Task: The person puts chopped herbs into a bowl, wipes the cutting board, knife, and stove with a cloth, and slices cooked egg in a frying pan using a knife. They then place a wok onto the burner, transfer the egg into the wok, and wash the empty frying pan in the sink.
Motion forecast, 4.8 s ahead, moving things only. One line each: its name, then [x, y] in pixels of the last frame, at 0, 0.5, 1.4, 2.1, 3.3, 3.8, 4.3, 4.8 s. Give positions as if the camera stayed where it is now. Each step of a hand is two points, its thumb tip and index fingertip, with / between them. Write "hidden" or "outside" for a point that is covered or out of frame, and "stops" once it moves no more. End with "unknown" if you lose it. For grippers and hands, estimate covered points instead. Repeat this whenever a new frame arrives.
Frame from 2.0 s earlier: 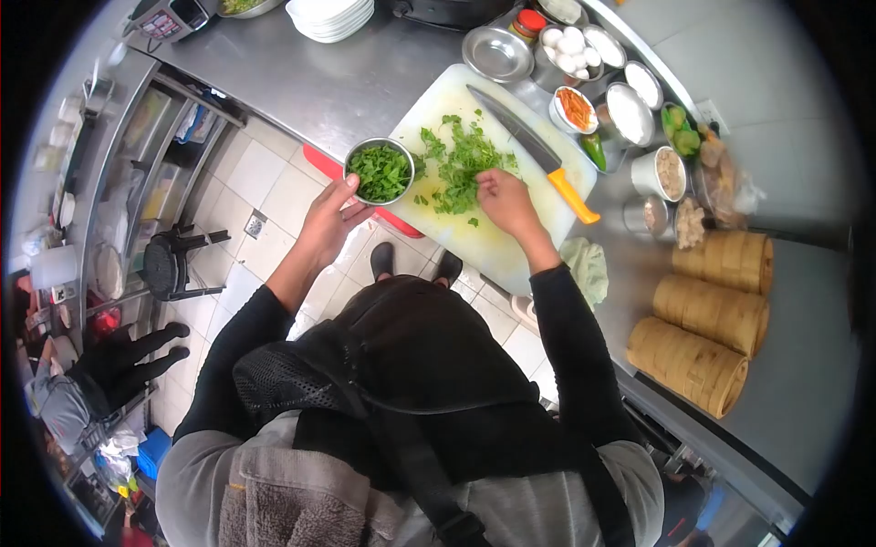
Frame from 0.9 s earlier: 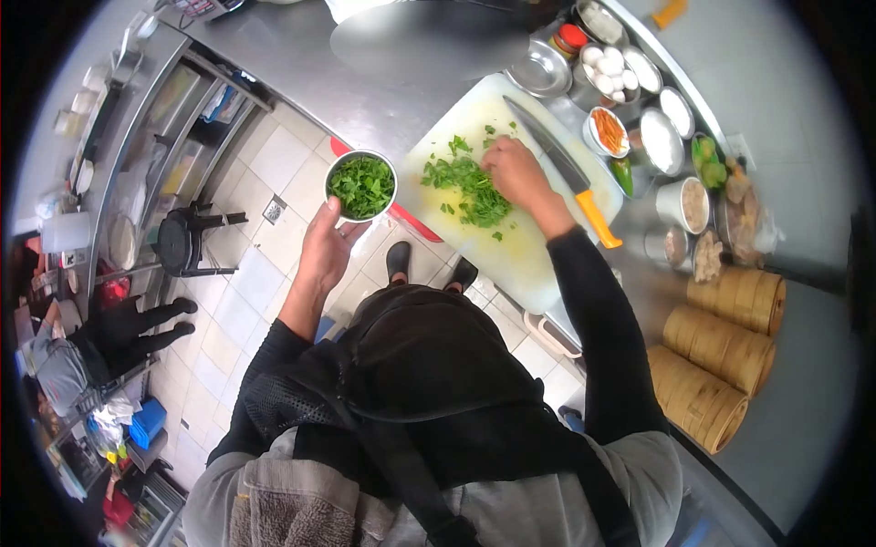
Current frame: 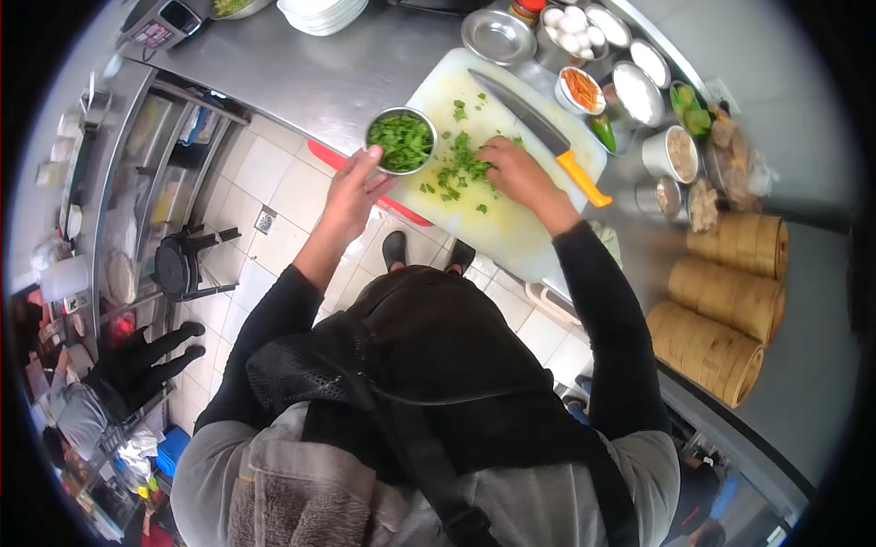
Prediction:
small steel bowl of herbs: [401, 141] [438, 148] [392, 147] [381, 146] [394, 143] [437, 145] [431, 145] [385, 134]
chopped green herbs: [465, 164] [439, 156] [459, 166] [461, 167] [457, 165] [436, 148] [430, 144] [384, 131]
left hand: [375, 150]/[381, 151] [423, 148]/[425, 154] [368, 157]/[368, 158] [358, 158]/[362, 158] [371, 155]/[369, 154] [411, 152]/[404, 153] [405, 154]/[408, 153] [356, 146]/[369, 147]
right hand: [491, 177]/[481, 159] [452, 160]/[437, 146] [495, 169]/[487, 163] [494, 156]/[481, 147] [471, 183]/[465, 170] [453, 145]/[446, 124] [491, 136]/[478, 127] [458, 151]/[464, 140]

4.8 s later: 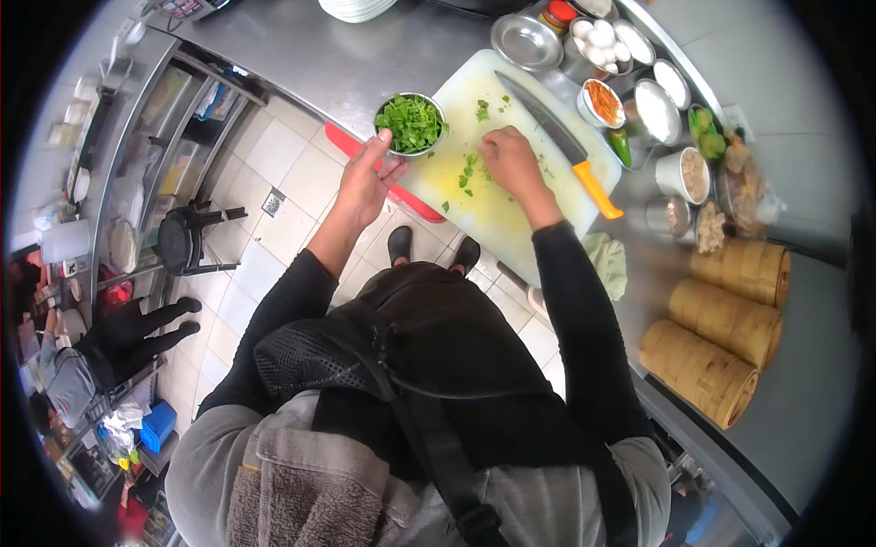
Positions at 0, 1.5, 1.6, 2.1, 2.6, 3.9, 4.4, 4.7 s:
small steel bowl of herbs: [409, 124] [459, 140] [459, 142] [434, 154] [356, 303] outside stops
chopped green herbs: [409, 122] [459, 139] [459, 141] [434, 154] [356, 303] outside stops
left hand: [381, 133]/[391, 136] [419, 136]/[433, 139] [420, 138]/[433, 140] [379, 180]/[391, 165] [342, 374]/[345, 367] outside outside unknown
right hand: [479, 150]/[486, 140] [472, 152]/[476, 147] [470, 152]/[470, 139] [451, 131]/[450, 127] [360, 294]/[367, 291] [417, 385]/[426, 380] [438, 394]/[444, 387] unknown

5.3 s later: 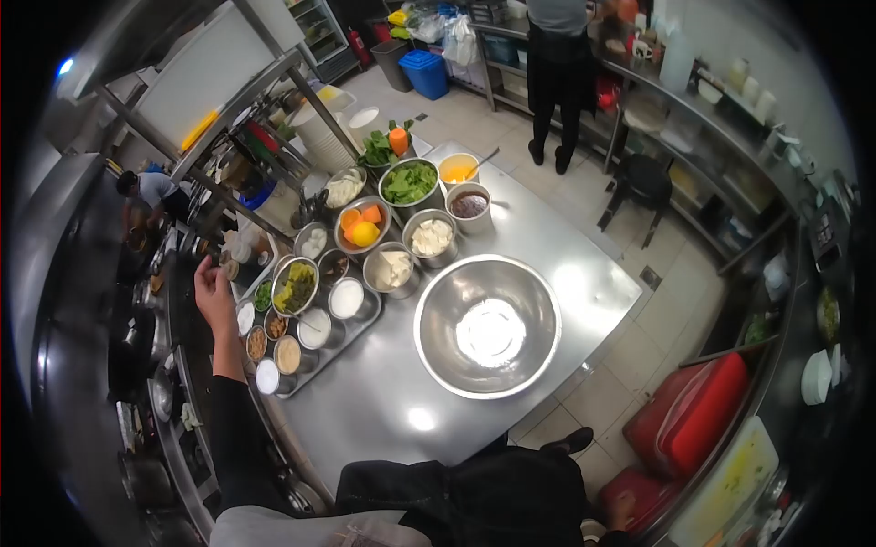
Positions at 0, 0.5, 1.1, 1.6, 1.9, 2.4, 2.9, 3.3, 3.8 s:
pale green cloth: outside outside outside outside [794, 431] [803, 293] [796, 383] [799, 408] [791, 442]
left hand: [223, 267]/[216, 259] [678, 384]/[678, 383] [759, 376]/[762, 371] [781, 436]/[773, 442] [798, 430]/[791, 438] [798, 304]/[801, 290] [791, 396]/[793, 397] [799, 422]/[802, 421] [790, 446]/[796, 448]
right hand: [618, 491]/[617, 497] [726, 408]/[732, 395] [713, 546]/[714, 546] outside [779, 459]/[789, 456] [761, 427]/[760, 434] [753, 421]/[748, 431] [733, 420]/[726, 429] [718, 426]/[710, 433]

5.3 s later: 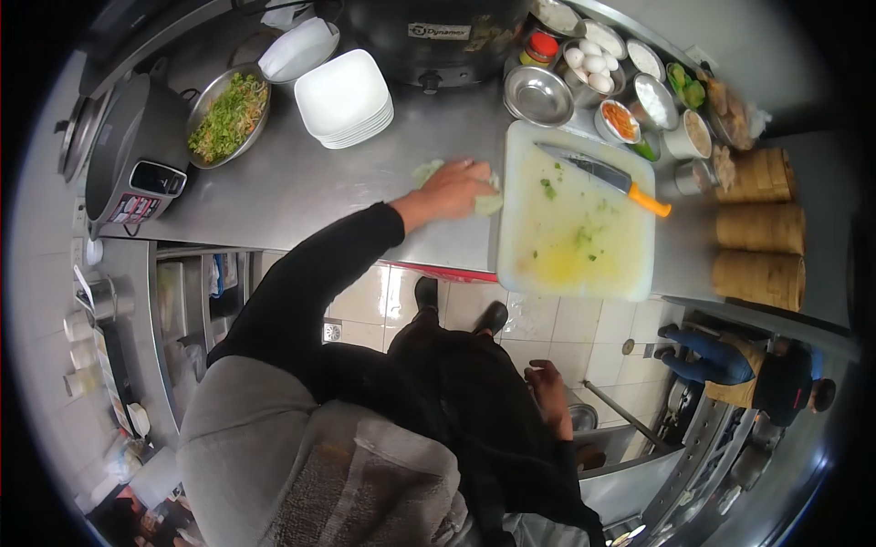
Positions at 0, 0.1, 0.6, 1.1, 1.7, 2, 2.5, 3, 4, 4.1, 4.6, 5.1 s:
chef's knife with yellow handle: [609, 176] [609, 176] [609, 176] [609, 176] [609, 176] [609, 176] [609, 176] [609, 176] [642, 197] [626, 222] [620, 242] [624, 262]
pale green cloth: [463, 187] [464, 202] [439, 163] [476, 197] [423, 234] [452, 178] [391, 388] [375, 390] [434, 189] [435, 190] [431, 167] [423, 182]
left hand: [470, 191]/[493, 187] [463, 199]/[486, 190] [441, 209]/[417, 166] [448, 270]/[483, 268] [413, 279]/[428, 274] [394, 366]/[392, 371] [363, 466]/[358, 465] [376, 408]/[383, 388] [450, 236]/[438, 212] [449, 236]/[438, 212] [440, 205]/[434, 182] [541, 229]/[537, 186]
right hand: [529, 371]/[532, 366] [533, 361]/[534, 357] [440, 147]/[438, 127] [476, 216]/[463, 195] [428, 242]/[413, 226] [451, 181]/[439, 178] [383, 394]/[371, 389] [399, 420]/[377, 405] [669, 231]/[669, 220] [662, 255]/[661, 244] [655, 274]/[655, 264] [648, 306]/[649, 295]

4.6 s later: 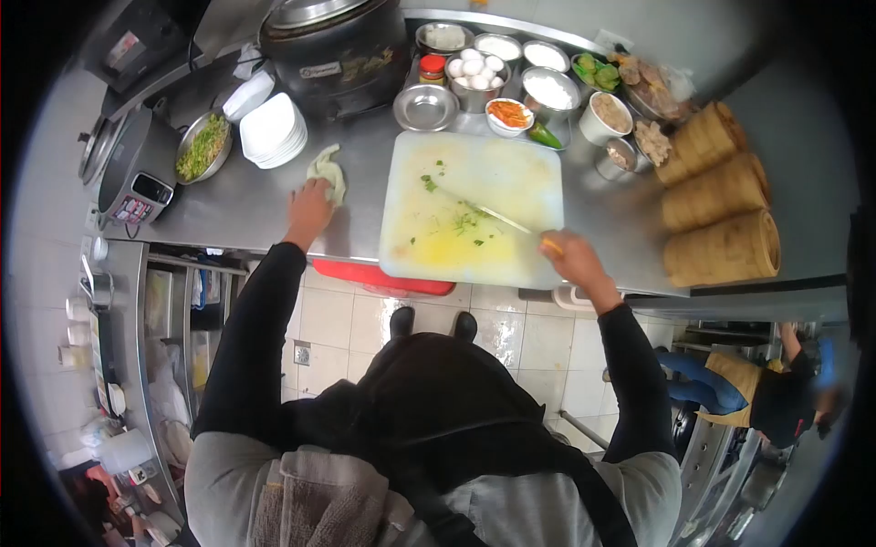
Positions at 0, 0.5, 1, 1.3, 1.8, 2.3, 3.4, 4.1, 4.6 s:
chef's knife with yellow handle: [506, 223] [506, 238] [510, 231] [494, 232] [486, 248] [471, 283] [418, 267] [502, 284] [445, 293]
green herb scraps: [467, 220] [454, 221] [442, 228] [443, 227] [443, 228] [445, 228] [414, 216] [489, 240] [431, 250]
left hand: [332, 204]/[327, 186] [410, 213]/[407, 178] [409, 260]/[404, 216] [402, 243]/[394, 201] [401, 283]/[395, 230] [423, 267]/[401, 209] unknown
right hand: [544, 247]/[545, 237] [528, 276]/[533, 267] [526, 273]/[531, 267] [517, 266]/[521, 257] [513, 282]/[516, 279] [468, 307]/[464, 318] [417, 285]/[414, 296] [513, 305]/[508, 318] [452, 313]/[449, 325]

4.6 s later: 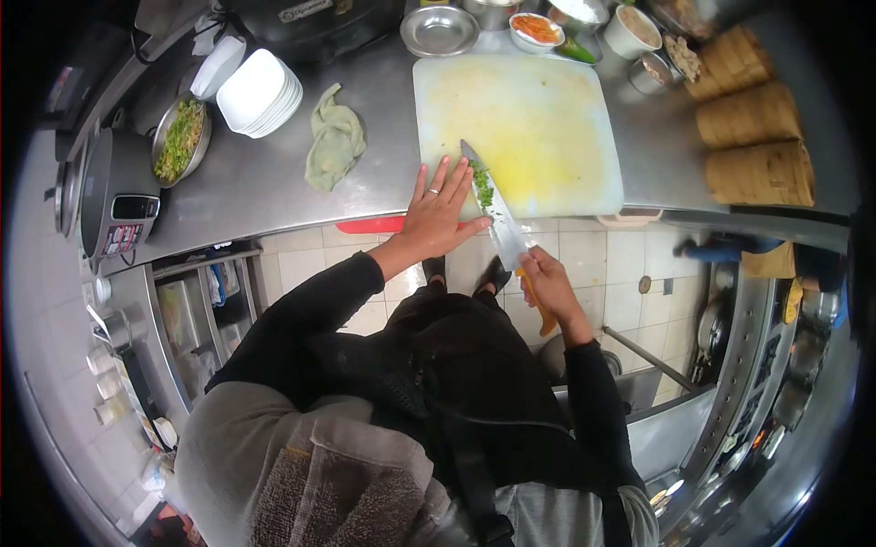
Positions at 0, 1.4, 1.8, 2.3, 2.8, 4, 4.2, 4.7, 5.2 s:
chef's knife with yellow handle: [505, 232] [676, 319] [693, 350] [697, 359] [706, 334] [716, 323] [716, 313] [706, 300] [679, 251]
pale green cloth: [334, 139] [435, 119] [639, 286] [497, 63] [642, 210] [663, 128] [637, 137] [575, 215] [623, 257]
green herb scraps: [483, 187] [693, 279] [716, 313] [717, 326] [723, 301] [724, 294] [721, 281] [701, 266] [665, 220]
left hand: [487, 224]/[466, 169] [454, 117]/[439, 93] [635, 310]/[648, 297] [512, 73]/[490, 54] [650, 179]/[632, 185] [659, 134]/[663, 125] [630, 149]/[637, 137] [572, 225]/[564, 203] [621, 250]/[621, 235]
right hand: [524, 256]/[522, 269] [675, 340]/[665, 347] [692, 365]/[683, 370] [694, 376]/[685, 379] [706, 349]/[697, 354] [717, 337]/[712, 343] [718, 326]/[713, 334] [711, 316]/[709, 322] [684, 255]/[682, 261]

